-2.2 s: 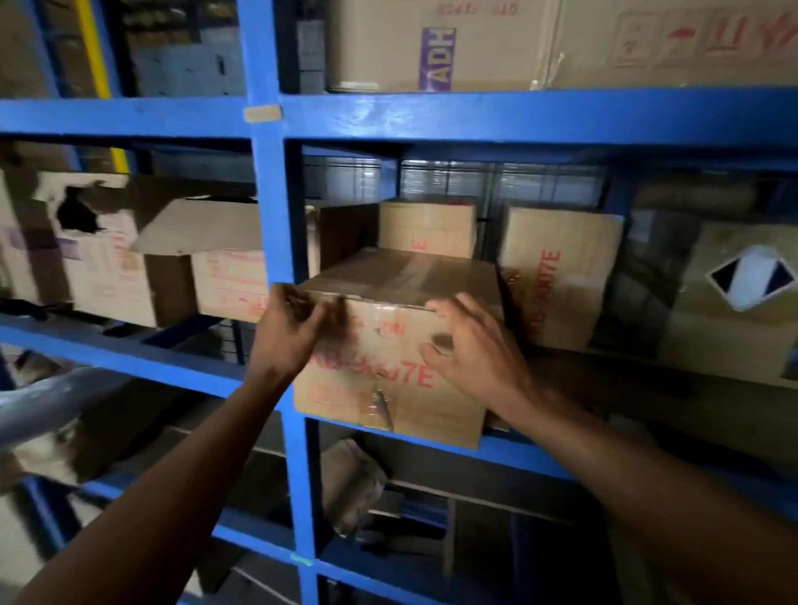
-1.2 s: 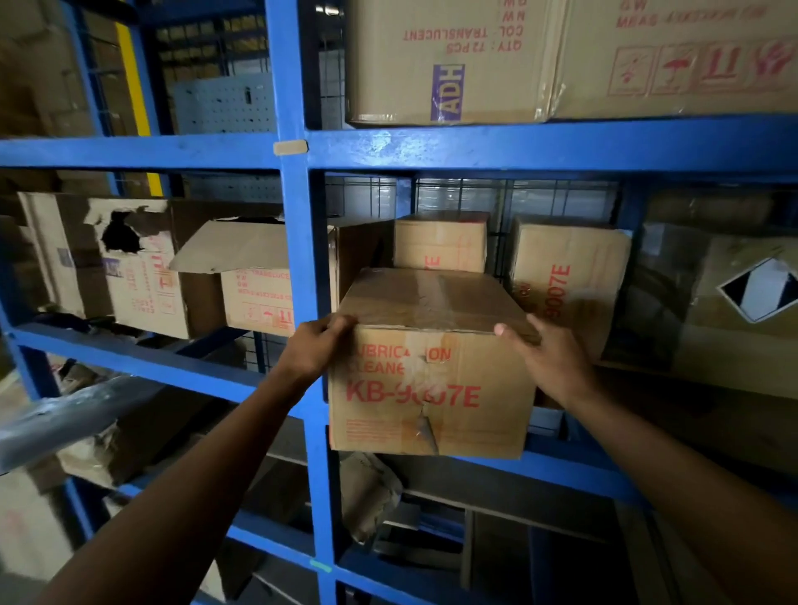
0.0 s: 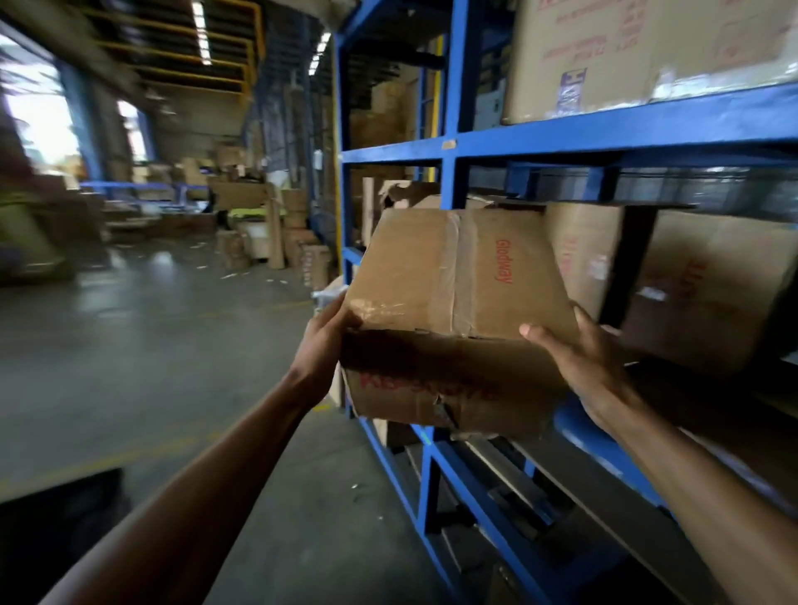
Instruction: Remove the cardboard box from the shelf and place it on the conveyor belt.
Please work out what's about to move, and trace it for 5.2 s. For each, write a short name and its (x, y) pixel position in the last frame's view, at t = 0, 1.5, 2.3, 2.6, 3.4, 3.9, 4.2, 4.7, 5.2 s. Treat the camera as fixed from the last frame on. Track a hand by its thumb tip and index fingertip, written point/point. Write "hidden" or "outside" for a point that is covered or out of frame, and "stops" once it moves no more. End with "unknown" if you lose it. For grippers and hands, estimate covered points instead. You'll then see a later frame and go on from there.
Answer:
right hand: (522, 327)/(536, 304) outside outside outside outside unknown

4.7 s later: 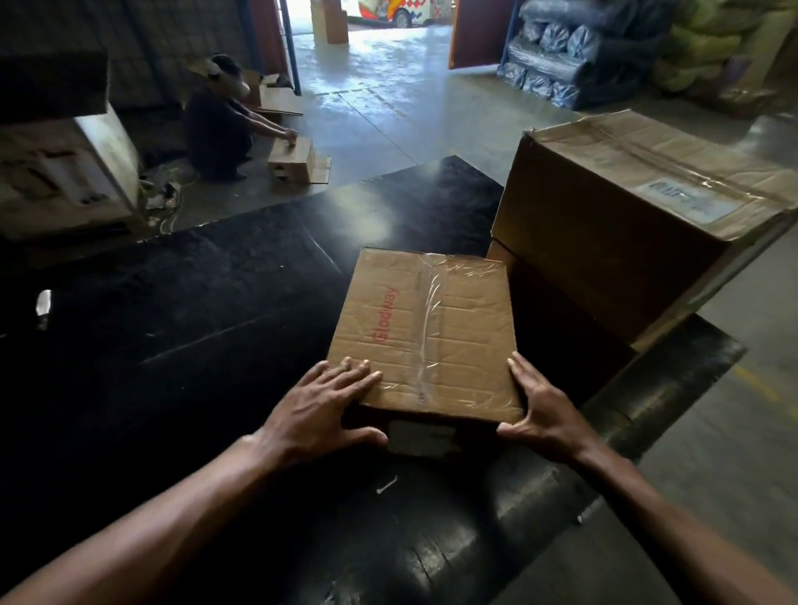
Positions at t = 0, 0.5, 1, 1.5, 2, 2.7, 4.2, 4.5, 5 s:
Glodway KB-9007E cardboard box: (426, 347) (425, 342) (418, 340) (422, 362) (414, 360) (431, 333) stops
left hand: (385, 430)/(380, 361) (382, 413)/(341, 341) (451, 426)/(370, 377) (519, 469)/(421, 441) (525, 440)/(456, 389) outside unknown
right hand: (495, 432)/(512, 355) (471, 427)/(521, 360) (519, 402)/(530, 320) (578, 426)/(564, 332) (602, 423)/(588, 359) outside unknown

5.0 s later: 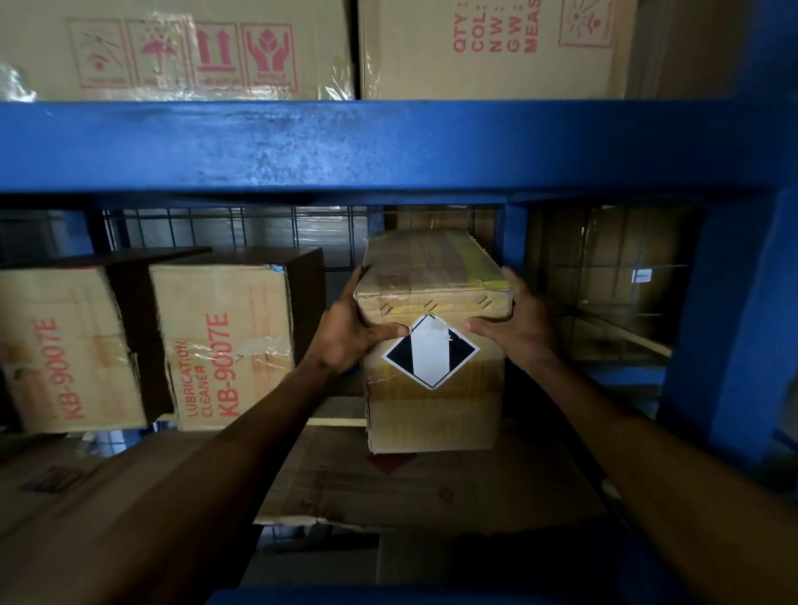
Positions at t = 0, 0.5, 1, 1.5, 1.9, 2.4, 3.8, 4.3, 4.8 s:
cardboard box with diamond hazard label: (433, 343) (435, 361) (444, 363) (478, 445) outside hidden hidden hidden hidden
left hand: (407, 335)/(371, 265) (405, 340)/(376, 298) (410, 366)/(370, 306) (450, 431)/(329, 338) unknown
right hand: (465, 324)/(500, 269) (473, 330)/(498, 304) (467, 364)/(505, 295) (503, 401)/(509, 319) unknown

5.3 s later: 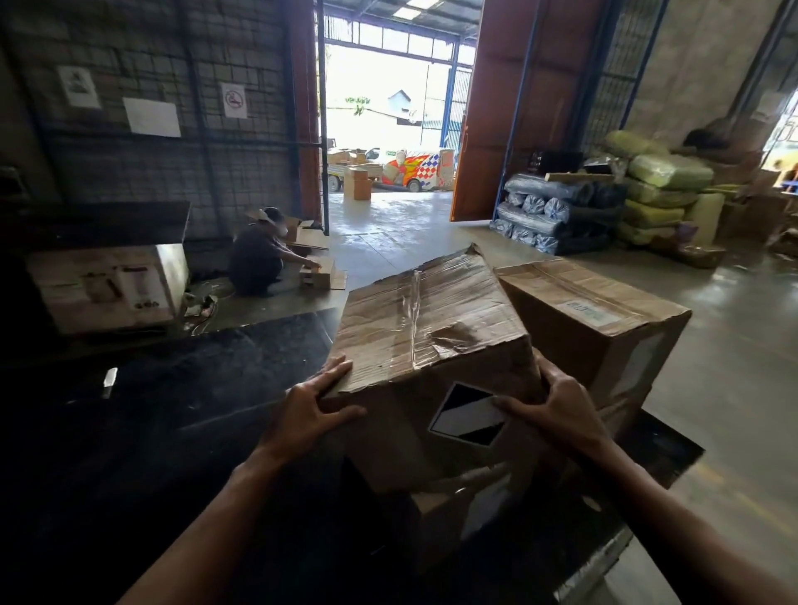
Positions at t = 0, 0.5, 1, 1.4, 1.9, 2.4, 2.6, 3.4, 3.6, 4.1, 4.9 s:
cardboard box with diamond hazard label: (430, 374) (427, 369) (437, 384) (444, 379) (456, 376) (450, 373) (444, 370) (439, 370) (440, 371) (419, 376) (433, 370)
left hand: (368, 413)/(352, 360) (364, 422)/(334, 361) (360, 449)/(359, 364) (417, 448)/(409, 371) (437, 413)/(435, 356) (411, 386)/(416, 337) (420, 383)/(421, 344) (359, 376)/(357, 337) (354, 389)/(357, 345) (379, 435)/(392, 385) (362, 371)/(363, 325)
right hand: (491, 403)/(516, 344) (488, 396)/(513, 324) (508, 404)/(529, 357) (507, 394)/(533, 353) (483, 430)/(494, 374) (465, 438)/(476, 381) (486, 432)/(491, 380) (518, 413)/(518, 369) (516, 402)/(513, 361) (501, 391)/(504, 352) (445, 436)/(458, 380)

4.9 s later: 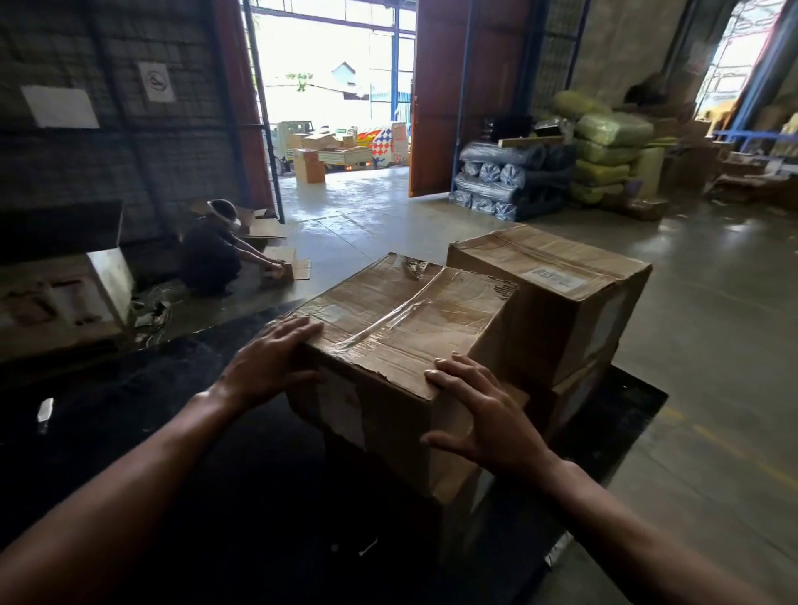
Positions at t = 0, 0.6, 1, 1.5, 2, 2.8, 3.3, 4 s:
cardboard box with diamond hazard label: (401, 362) (394, 357) (411, 350) (447, 345) (497, 352) (483, 357) stops
left hand: (325, 372)/(321, 321) (323, 369)/(312, 327) (342, 382)/(325, 340) (411, 376)/(363, 335) (515, 386)/(436, 359) (473, 408)/(393, 373) (484, 402)/(390, 376) (484, 407)/(398, 379)
right hand: (421, 433)/(429, 369) (461, 395)/(465, 351) (478, 375)/(498, 325) (504, 365)/(502, 301) (547, 351)/(505, 289) (533, 364)/(513, 303) (538, 359)/(515, 301) (536, 355)/(518, 298)

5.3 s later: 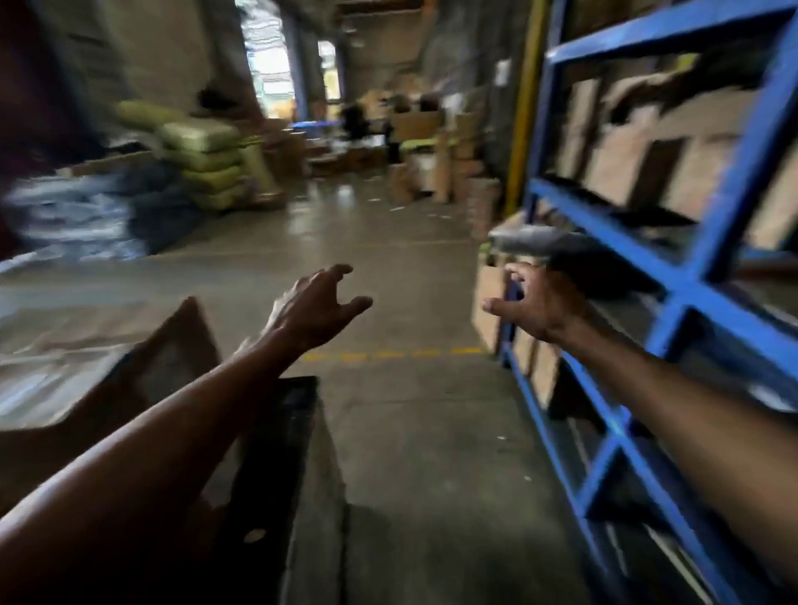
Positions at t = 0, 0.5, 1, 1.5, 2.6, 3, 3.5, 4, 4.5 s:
left hand: (376, 297)/(353, 264) outside outside outside outside outside outside outside outside
right hand: (476, 305)/(504, 274) outside unknown

